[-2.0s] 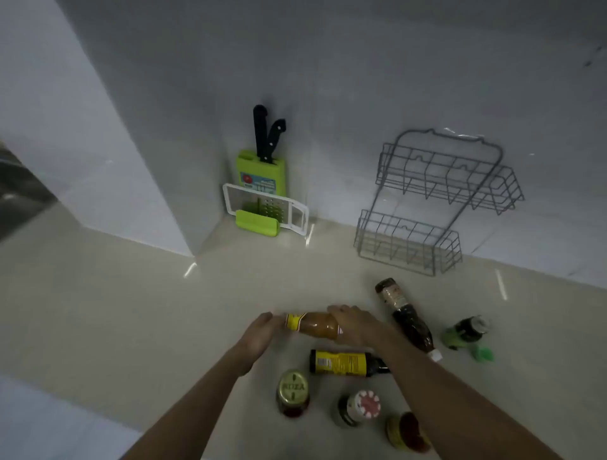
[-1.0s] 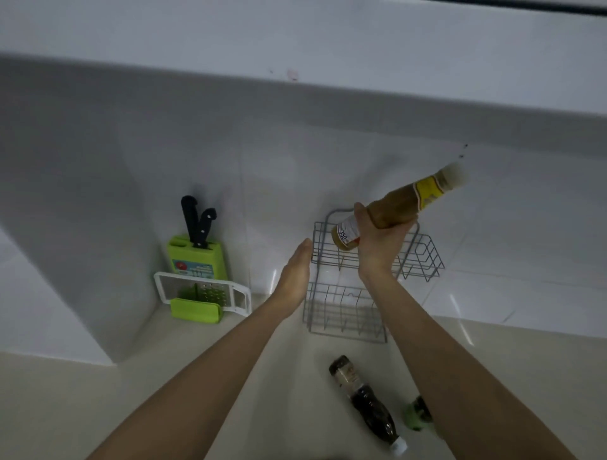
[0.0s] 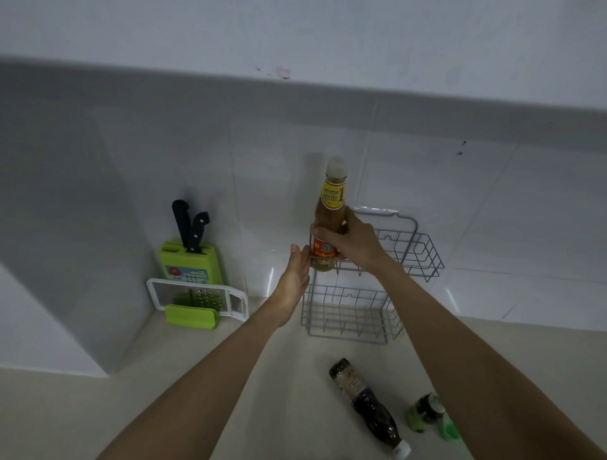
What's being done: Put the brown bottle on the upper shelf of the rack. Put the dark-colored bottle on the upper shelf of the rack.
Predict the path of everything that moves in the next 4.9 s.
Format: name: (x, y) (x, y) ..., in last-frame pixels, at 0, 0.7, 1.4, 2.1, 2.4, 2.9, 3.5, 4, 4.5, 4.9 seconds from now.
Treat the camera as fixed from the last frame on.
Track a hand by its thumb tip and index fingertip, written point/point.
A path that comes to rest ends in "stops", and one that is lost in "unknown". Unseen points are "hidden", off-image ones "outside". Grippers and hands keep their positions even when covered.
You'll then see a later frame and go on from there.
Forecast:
dark bottle with white cap: (367, 405) (367, 405) (363, 393) (405, 258) (377, 223) (358, 232) stops
left hand: (295, 246)/(307, 248) (296, 262)/(299, 257) (315, 344)/(311, 327) (318, 255)/(300, 234) (338, 236)/(320, 214) (327, 239)/(318, 218) (327, 238)/(316, 218) (329, 239)/(317, 218) (310, 287)/(303, 267) (283, 401)/(291, 395)
right hand: (314, 229)/(328, 214) (342, 252)/(358, 234) (370, 419)/(384, 390) (415, 239)/(439, 220) (371, 203)/(394, 186) (351, 250)/(357, 219) (347, 249)/(354, 230) (348, 245)/(358, 229) (365, 307)/(366, 282) outside/(358, 459)

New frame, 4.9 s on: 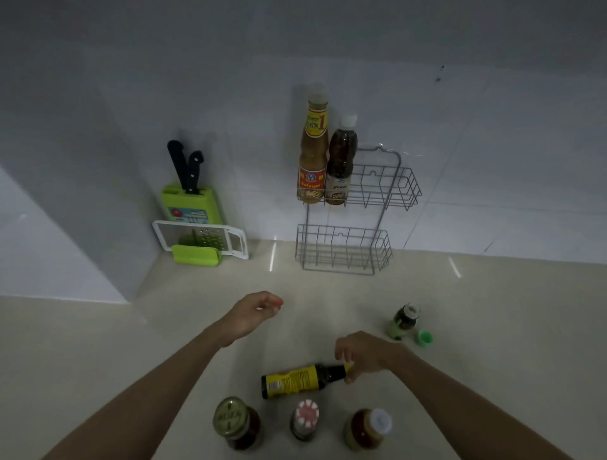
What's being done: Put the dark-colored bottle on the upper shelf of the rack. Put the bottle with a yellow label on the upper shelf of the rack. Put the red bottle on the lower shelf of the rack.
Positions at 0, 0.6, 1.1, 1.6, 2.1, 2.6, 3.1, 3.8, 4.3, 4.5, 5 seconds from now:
yellow-label, yellow-cap seasoning bottle: (304, 379) (295, 361) (310, 315) (398, 150) (368, 162) (364, 168) stops
red sauce bottle with gold lid: (239, 426) (239, 426) (239, 426) hidden hidden hidden hidden (239, 440) (240, 391) (247, 360) (261, 339)
left hand: (276, 310)/(283, 306) (273, 310)/(279, 304) (265, 302)/(272, 298) (287, 223)/(289, 208) (326, 187)/(310, 155) (323, 198)/(305, 160) (304, 217)/(301, 194) outside/(242, 396) (260, 377)/(253, 368) (269, 358)/(270, 348) (284, 339)/(287, 331)
right hand: (349, 385)/(342, 359) (326, 352)/(326, 338) (321, 291)/(320, 286) (401, 112)/(429, 116) (352, 124)/(385, 133) (357, 192)/(364, 177) (362, 199)/(386, 168) (228, 455)/(209, 402) (235, 365)/(218, 338) (250, 301)/(226, 287) (275, 285)/(256, 263)

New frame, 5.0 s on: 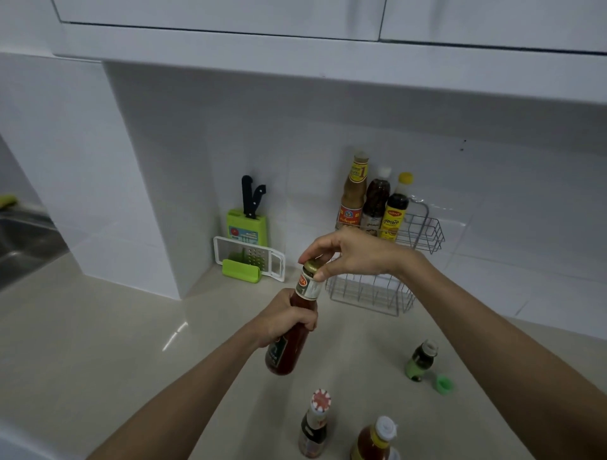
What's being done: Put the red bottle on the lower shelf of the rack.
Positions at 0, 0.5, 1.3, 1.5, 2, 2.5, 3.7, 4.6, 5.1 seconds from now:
red sauce bottle with gold lid: (294, 322) (301, 315) (298, 319) (299, 324) (297, 321) (299, 314) (357, 263) (343, 246) (338, 247)
left hand: (312, 327)/(315, 321) (317, 323)/(318, 318) (318, 318)/(310, 314) (310, 333)/(314, 329) (315, 320)/(309, 316) (314, 319)/(312, 315) (347, 316)/(339, 290) (330, 292)/(331, 269) (330, 291)/(335, 267)
right hand: (313, 276)/(301, 259) (327, 269)/(306, 256) (306, 263)/(323, 259) (311, 283)/(316, 265) (311, 272)/(323, 270) (314, 258)/(321, 255) (349, 270)/(359, 266) (336, 265)/(345, 260) (331, 261)/(344, 257)

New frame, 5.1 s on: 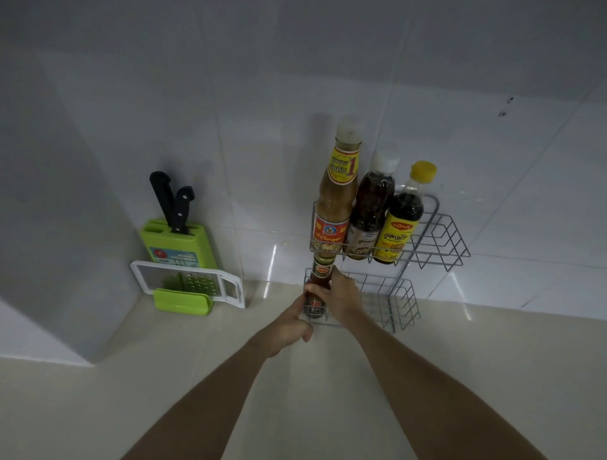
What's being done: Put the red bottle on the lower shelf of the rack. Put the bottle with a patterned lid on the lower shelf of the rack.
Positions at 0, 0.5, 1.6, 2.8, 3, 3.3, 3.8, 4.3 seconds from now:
red sauce bottle with gold lid: (318, 287) (327, 296) stops
left hand: (310, 337)/(312, 291) (307, 342)/(302, 300) outside outside/(349, 451) outside outside/(344, 449) outside outside
right hand: (306, 285)/(322, 274) (329, 303)/(337, 284) outside (315, 380)/(363, 372) (335, 409)/(366, 386) (339, 408)/(373, 386) (348, 432)/(379, 404) (345, 423)/(365, 405)

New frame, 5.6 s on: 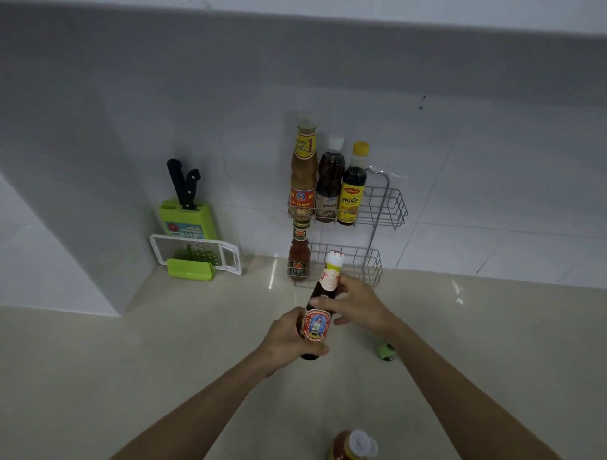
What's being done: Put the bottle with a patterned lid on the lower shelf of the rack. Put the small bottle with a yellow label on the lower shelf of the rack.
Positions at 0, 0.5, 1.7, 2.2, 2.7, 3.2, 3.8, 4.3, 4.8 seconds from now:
dark bottle with red-white patterned lid: (321, 307) (333, 249) (320, 255) stops
small orange sauce bottle with yellow label: (347, 448) (347, 448) (347, 448) (347, 448) (347, 448) (348, 447) (345, 411) (342, 397) (336, 393)
small white bottle cap: (373, 447) (373, 447) (373, 447) (373, 447) (373, 447) (367, 409) (359, 350) (365, 336) hidden
left hand: (330, 354)/(317, 323) (300, 273)/(285, 242) (301, 273)/(298, 243) (305, 270)/(299, 240) (305, 306)/(305, 275) outside/(365, 430) (367, 440)/(361, 400) (367, 415)/(370, 391) (366, 403)/(362, 388)
right hand: (311, 303)/(318, 287) (325, 254)/(333, 247) (315, 259)/(323, 243) (318, 263)/(327, 245) (352, 291)/(349, 271) outside/(359, 445) (369, 355)/(375, 353) (370, 340)/(361, 331) (371, 320)/(391, 340)

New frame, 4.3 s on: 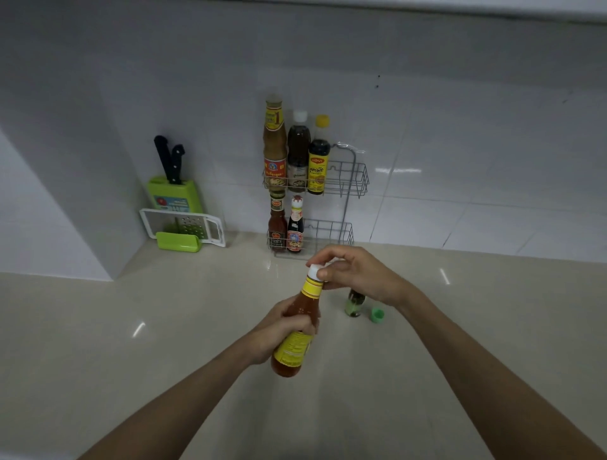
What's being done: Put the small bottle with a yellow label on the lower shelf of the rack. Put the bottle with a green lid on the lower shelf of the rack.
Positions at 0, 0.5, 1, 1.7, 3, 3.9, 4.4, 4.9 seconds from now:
small orange sauce bottle with yellow label: (298, 325) (294, 323) (299, 306) (307, 298) (316, 223) (312, 229) stops
green bottle lid: (377, 314) (377, 314) (377, 314) (377, 314) (377, 314) (377, 314) (374, 319) (379, 288)
small white bottle cap: (316, 271) hidden hidden hidden (322, 207) (315, 206) stops
left hand: (314, 333)/(320, 319) (315, 326)/(314, 316) (318, 311)/(310, 303) (318, 316)/(315, 291) (291, 236)/(276, 213) (293, 239)/(283, 216) (357, 308)/(355, 283) (359, 306)/(358, 292)
right hand: (317, 271)/(311, 266) (322, 259)/(338, 276) (322, 248)/(332, 263) (312, 237)/(328, 242) (310, 230)/(319, 215) (337, 228)/(342, 216) (372, 322)/(373, 315) (376, 289)/(371, 285)

